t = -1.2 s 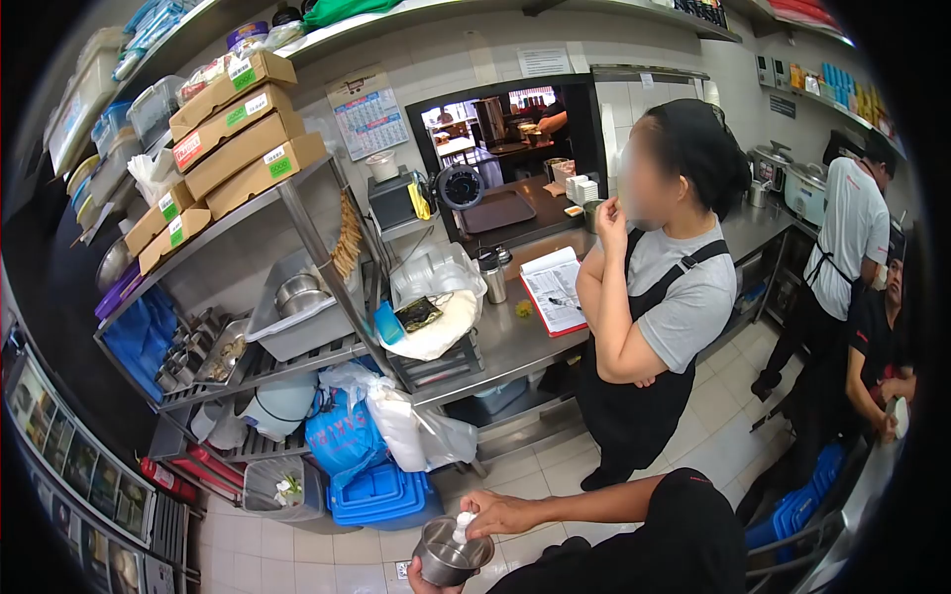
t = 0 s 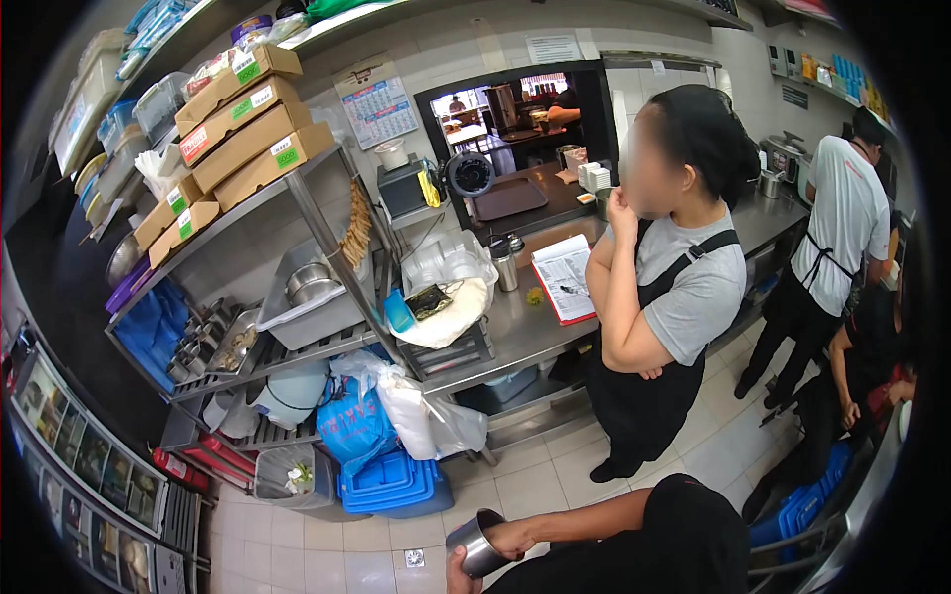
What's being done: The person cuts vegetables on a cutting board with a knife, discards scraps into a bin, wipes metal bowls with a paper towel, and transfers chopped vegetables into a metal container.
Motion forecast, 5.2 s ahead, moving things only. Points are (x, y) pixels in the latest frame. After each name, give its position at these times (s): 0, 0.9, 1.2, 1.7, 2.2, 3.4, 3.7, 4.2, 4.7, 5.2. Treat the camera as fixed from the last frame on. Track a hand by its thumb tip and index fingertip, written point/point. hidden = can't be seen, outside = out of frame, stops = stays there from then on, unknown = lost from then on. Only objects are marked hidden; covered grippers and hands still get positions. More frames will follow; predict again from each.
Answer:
small stainless steel bowl: (478, 544) (523, 490) (514, 474) (460, 445) (453, 431) (454, 419) stops
crumpled white paper towel: hidden hidden hidden (462, 446) (456, 429) (456, 419) stops
left hand: (457, 550)/(464, 535) (509, 493)/(509, 476) (497, 469)/(504, 459) (423, 438)/(456, 430) (414, 431)/(439, 419) (422, 422)/(443, 411) stops
right hand: (486, 558)/(477, 562) (551, 502)/(547, 501) (514, 463)/(505, 462) (479, 414)/(471, 414) (458, 218)/(471, 197) (457, 202)/(469, 181) (458, 208)/(471, 185) (458, 204)/(471, 183) (459, 199)/(471, 178) (460, 206)/(467, 189)

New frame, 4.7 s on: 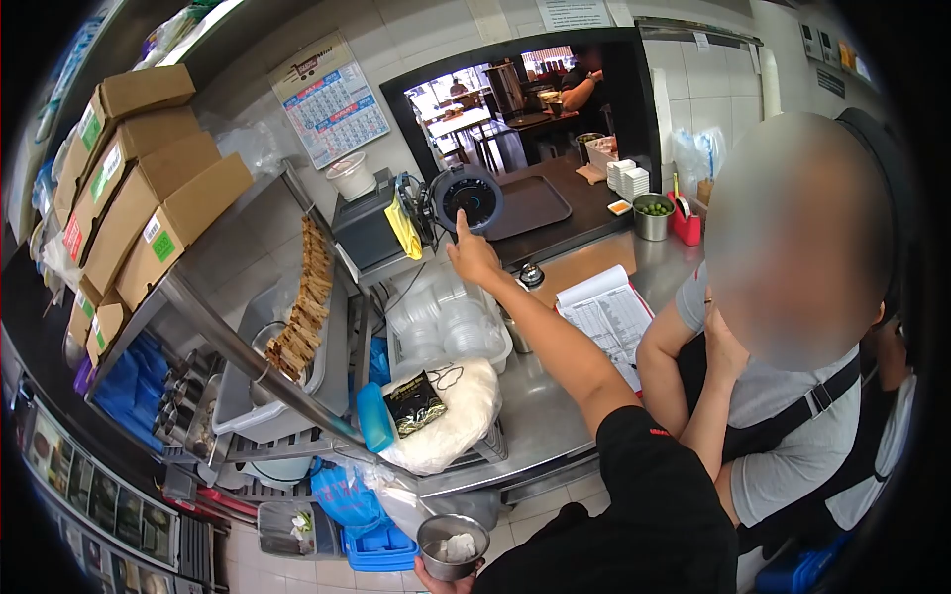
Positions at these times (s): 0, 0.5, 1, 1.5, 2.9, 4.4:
small stainless steel bowl: (452, 548) (453, 548) (458, 556) (442, 570) (399, 573) (406, 539)
crumpled white paper towel: (458, 548) (459, 548) (461, 554) hidden (397, 586) hidden
left hand: (413, 556)/(446, 534) (413, 559)/(447, 537) (419, 560)/(447, 542) (410, 576)/(432, 567) (367, 578)/(390, 566) (375, 541)/(406, 529)
right hand: (449, 248)/(467, 211) (453, 258)/(462, 227) (461, 353)/(461, 368) (435, 593)/(424, 588) (386, 574)/(380, 576) (421, 550)/(427, 537)

